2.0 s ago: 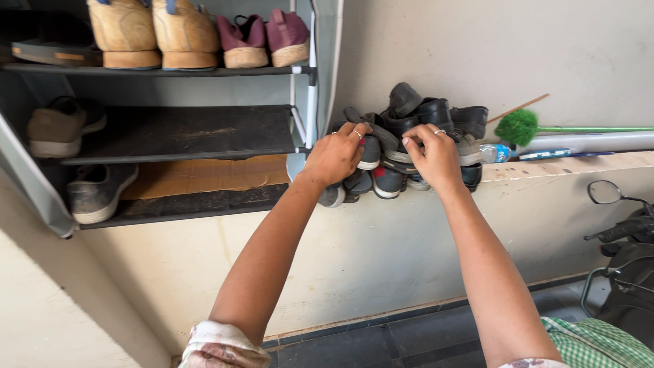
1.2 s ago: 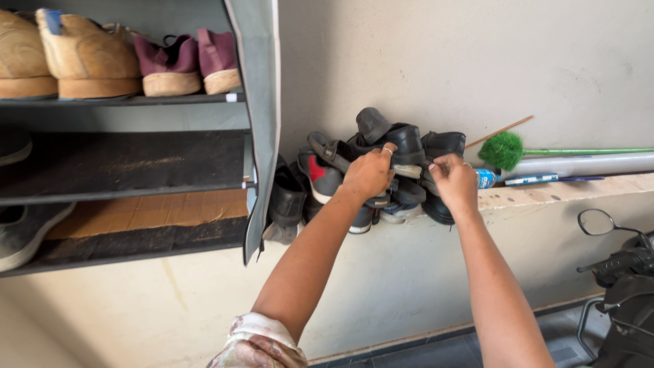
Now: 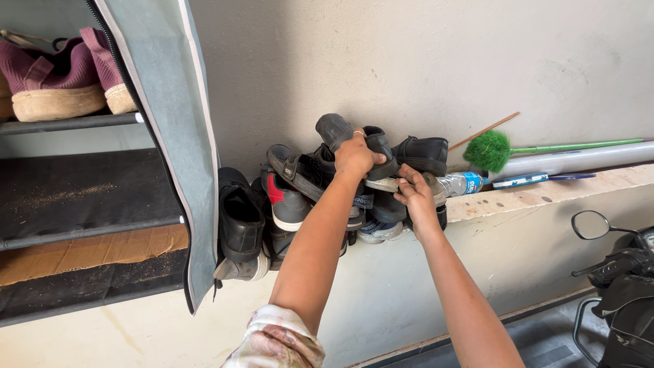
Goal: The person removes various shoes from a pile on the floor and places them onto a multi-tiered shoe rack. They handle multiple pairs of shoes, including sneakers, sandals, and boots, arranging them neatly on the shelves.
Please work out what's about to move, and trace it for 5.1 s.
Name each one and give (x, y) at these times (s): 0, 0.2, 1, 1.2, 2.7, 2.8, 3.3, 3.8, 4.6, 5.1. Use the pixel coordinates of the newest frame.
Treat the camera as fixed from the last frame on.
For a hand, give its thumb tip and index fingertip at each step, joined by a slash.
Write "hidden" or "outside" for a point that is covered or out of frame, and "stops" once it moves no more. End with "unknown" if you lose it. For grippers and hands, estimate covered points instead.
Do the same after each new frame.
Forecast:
black leather lace-up shoe: (378, 151) (377, 150) (385, 152) (383, 155) (131, 271) (92, 281) outside outside outside outside
left hand: (384, 161)/(363, 138) (383, 154)/(359, 134) (388, 165)/(369, 131) (378, 183)/(371, 140) outside/(149, 326) outside/(119, 336) outside outside outside outside
right hand: (402, 179)/(402, 166) (401, 178)/(402, 166) (421, 159)/(402, 161) (424, 153)/(396, 157) (214, 287)/(244, 222) (190, 294)/(220, 227) (58, 301)/(97, 244) outside/(33, 216) outside outside/(28, 166)

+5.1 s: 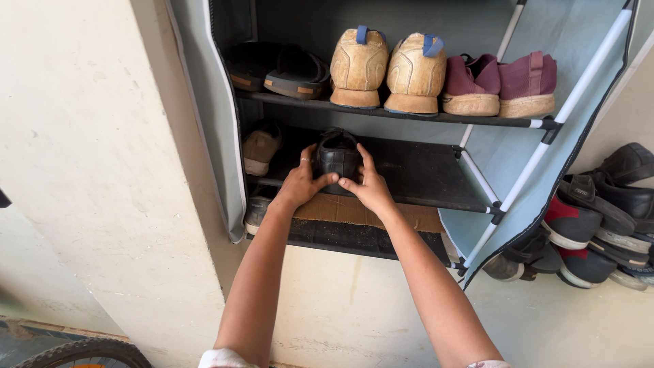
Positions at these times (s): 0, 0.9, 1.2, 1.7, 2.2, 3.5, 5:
left hand: (340, 178)/(316, 144) (338, 199)/(311, 149) (334, 201)/(318, 144) (336, 200)/(312, 146) (337, 197)/(304, 153) (505, 191)/(506, 174) (610, 214)/(592, 190)
right hand: (339, 181)/(360, 144) (338, 190)/(351, 164) (339, 190)/(349, 165) (337, 188)/(348, 161) (345, 191)/(347, 168) (509, 196)/(510, 168) (609, 224)/(621, 210)

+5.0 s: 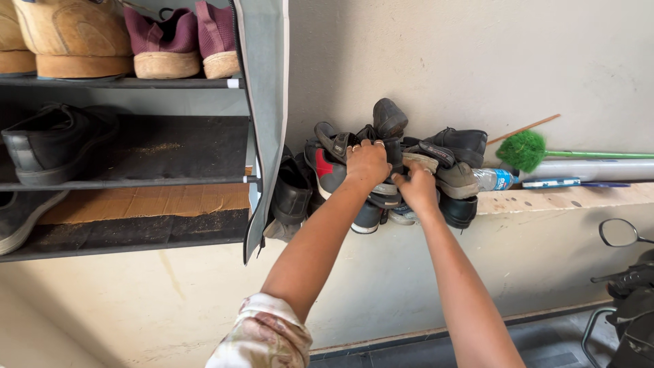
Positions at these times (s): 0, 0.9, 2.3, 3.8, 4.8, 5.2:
black leather lace-up shoe: (388, 135) (384, 130) (383, 109) (294, 99) (97, 178) (91, 153)
left hand: (389, 167)/(376, 147) (394, 155)/(371, 136) (392, 101)/(358, 85) (288, 217)/(269, 184) (141, 292)/(110, 253) (102, 228)/(79, 203)
right hand: (394, 177)/(404, 162) (388, 190)/(400, 167) (369, 165)/(380, 152) (326, 142)/(322, 139) (179, 187)/(191, 190) (144, 160)/(155, 184)

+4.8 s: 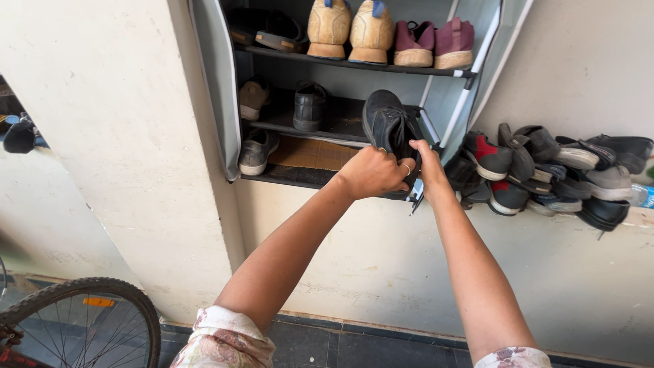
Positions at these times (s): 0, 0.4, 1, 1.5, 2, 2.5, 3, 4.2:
black leather lace-up shoe: (389, 127) (378, 116) (354, 107) (345, 107) (338, 119) (341, 119) (340, 119) (335, 117)
left hand: (406, 190)/(396, 166) (374, 156)/(368, 140) (348, 129)/(343, 115) (341, 124)/(336, 111) (316, 117)/(291, 97) (321, 134)/(290, 112) (322, 136)/(291, 115) (311, 126)/(293, 106)
right hand: (416, 142)/(406, 148) (391, 124)/(381, 142) (361, 117)/(362, 113) (342, 134)/(354, 111) (327, 136)/(350, 106) (331, 136)/(349, 111) (331, 137)/(349, 106) (344, 138)/(360, 108)

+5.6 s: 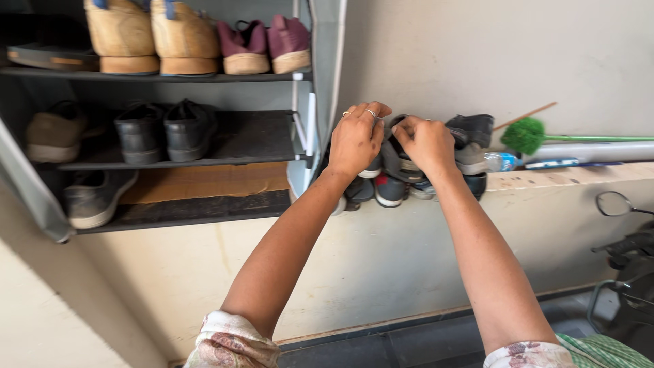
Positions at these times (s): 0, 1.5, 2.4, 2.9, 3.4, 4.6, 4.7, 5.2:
grey strap sandal with cream sole: hidden (443, 137) (445, 116) (461, 117) (464, 137) (453, 147) (445, 143) (387, 152)
left hand: (378, 122)/(384, 113) (432, 156)/(437, 143) (428, 126)/(430, 114) (438, 127)/(442, 114) (444, 149)/(453, 132) (424, 196)/(441, 146) (413, 203)/(436, 143) (353, 234)/(383, 180)
right hand: (394, 129)/(400, 130) (442, 170)/(450, 161) (439, 185)/(444, 170) (437, 175)/(445, 165) (473, 145)/(452, 151) (466, 164)/(459, 148) (458, 166)/(458, 142) (403, 187)/(413, 147)

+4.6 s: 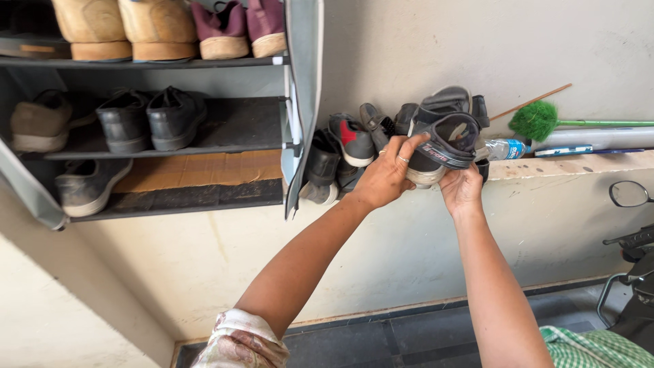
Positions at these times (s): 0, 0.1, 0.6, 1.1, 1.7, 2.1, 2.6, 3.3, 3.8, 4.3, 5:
grey strap sandal with cream sole: (441, 138) (432, 134) (367, 144) (270, 169) (174, 213) (165, 231) (176, 214) (192, 188) stops
left hand: (411, 190)/(427, 138) (399, 196)/(421, 134) (335, 228)/(363, 174) (248, 256)/(259, 212) (155, 280)/(167, 255) (146, 302)/(162, 262) (165, 267)/(181, 231) (187, 235)/(195, 197) (214, 220)/(180, 186) (217, 220)/(180, 190) (211, 221)/(173, 195)
right hand: (458, 156)/(452, 139) (448, 158)/(449, 132) (386, 181)/(398, 139) (298, 216)/(316, 151) (207, 259)/(214, 193) (195, 261)/(198, 213) (195, 240)/(202, 223) (213, 204)/(225, 185) (217, 216)/(211, 189) (218, 222)/(215, 189) (220, 215)/(219, 180)

